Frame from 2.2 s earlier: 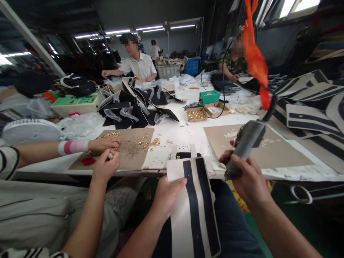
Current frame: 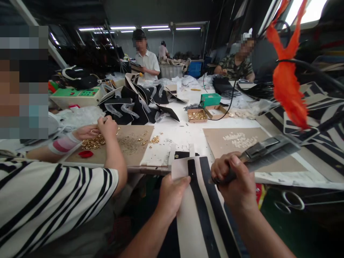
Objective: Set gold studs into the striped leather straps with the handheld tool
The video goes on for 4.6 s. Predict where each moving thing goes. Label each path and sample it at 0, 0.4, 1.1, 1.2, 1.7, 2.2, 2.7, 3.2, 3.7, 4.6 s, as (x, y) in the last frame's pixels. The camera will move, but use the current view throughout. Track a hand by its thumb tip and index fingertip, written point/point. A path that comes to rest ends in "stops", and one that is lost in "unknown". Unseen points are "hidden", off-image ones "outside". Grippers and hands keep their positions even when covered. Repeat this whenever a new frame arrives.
beige panel with black leather stripes: (202, 214) (197, 205) (192, 201) (191, 194) (208, 208) (186, 202) (179, 187) (179, 183) (178, 180) (178, 178)
gray electric screwdriver on orange cord: (257, 158) (270, 187) (247, 166) (240, 168) stops
left hand: (191, 177)/(189, 174) (185, 167)/(180, 162) (185, 172)/(183, 168) (188, 179)/(189, 178) (196, 210)/(204, 205) (181, 183)/(183, 177) (173, 156)/(174, 155) stops
right hand: (232, 157)/(233, 167) (239, 190)/(240, 200) (235, 173)/(236, 178) (233, 171)/(235, 174) (251, 176)/(258, 166) (188, 180)/(186, 184) (181, 155)/(185, 160) (181, 154)/(185, 158) (180, 154)/(184, 157) (181, 151)/(182, 150)

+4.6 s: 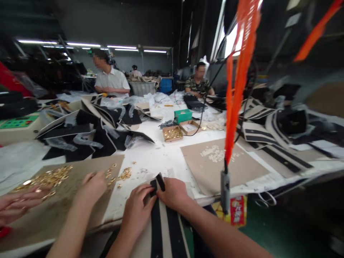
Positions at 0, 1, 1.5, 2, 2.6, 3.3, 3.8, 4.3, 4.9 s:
beige panel with black leather stripes: (163, 229) (164, 214) (165, 236) (167, 237) (166, 243) (165, 240) (166, 239) (165, 244) (164, 245)
gray electric screwdriver on orange cord: (226, 191) (226, 191) (226, 191) (226, 191) (226, 191) (226, 191) (229, 193) (166, 166) (160, 168)
left hand: (155, 194)/(156, 190) (155, 194)/(155, 189) (157, 201)/(156, 194) stops
right hand: (162, 188)/(164, 185) (224, 159)/(226, 163) unknown

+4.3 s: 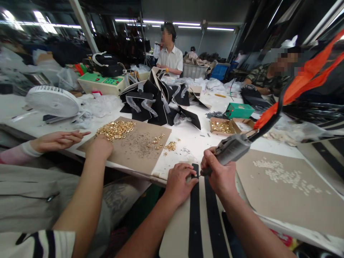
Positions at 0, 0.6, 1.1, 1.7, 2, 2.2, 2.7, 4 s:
beige panel with black leather stripes: (198, 219) (197, 219) (197, 216) (200, 212) (203, 211) (203, 213) (211, 184) hidden
gray electric screwdriver on orange cord: (228, 153) (215, 152) (208, 154) (257, 157) (287, 206) (286, 211) (289, 220) (289, 220)
left hand: (197, 180)/(197, 175) (197, 179)/(197, 175) (196, 177)/(195, 171) (197, 179)/(197, 173) (180, 180)/(185, 176) (174, 219)/(180, 205) (198, 188)/(196, 180) (111, 124)/(111, 131)
right hand: (206, 152)/(206, 154) (196, 154)/(199, 161) (189, 161)/(193, 163) (235, 160)/(233, 156) (271, 204)/(273, 208) (273, 210)/(275, 210) (325, 248)/(332, 231) (178, 140)/(177, 137)

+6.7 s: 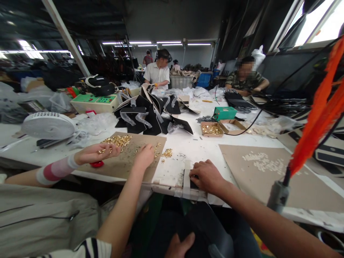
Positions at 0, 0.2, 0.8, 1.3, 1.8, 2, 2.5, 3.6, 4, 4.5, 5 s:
beige panel with black leather stripes: (204, 231) (204, 231) (203, 232) (203, 233) (201, 242) (205, 225) (219, 250) (198, 212) (198, 210) (199, 205) (197, 185)
small gold stud: hidden (192, 174) (192, 174) (194, 177) (197, 181) (197, 181) hidden hidden hidden hidden hidden
right hand: (193, 177)/(192, 180) (192, 176)/(193, 176) (193, 178)/(193, 181) (194, 177)/(196, 184) (210, 239)/(204, 214) outside/(204, 216) (226, 206)/(217, 201) (198, 174)/(200, 177) (197, 174)/(200, 174) (197, 172)/(198, 171) (299, 184)/(289, 179)

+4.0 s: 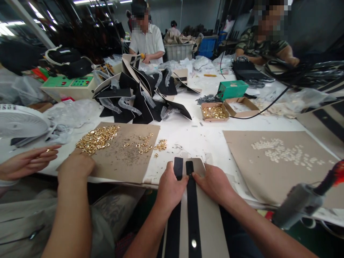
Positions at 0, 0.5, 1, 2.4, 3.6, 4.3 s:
beige panel with black leather stripes: (195, 216) (196, 210) (194, 185) (195, 220) (195, 224) (194, 219)
left hand: (185, 176)/(181, 166) (190, 177)/(191, 170) (192, 177)/(188, 167) (190, 181)/(190, 175) (191, 183)/(189, 175) (190, 180)/(190, 173)
right hand: (195, 172)/(198, 171) (194, 170)/(195, 167) (342, 196)/(321, 185) (235, 203)/(229, 203) (191, 171)/(191, 173) (274, 199)/(280, 196)

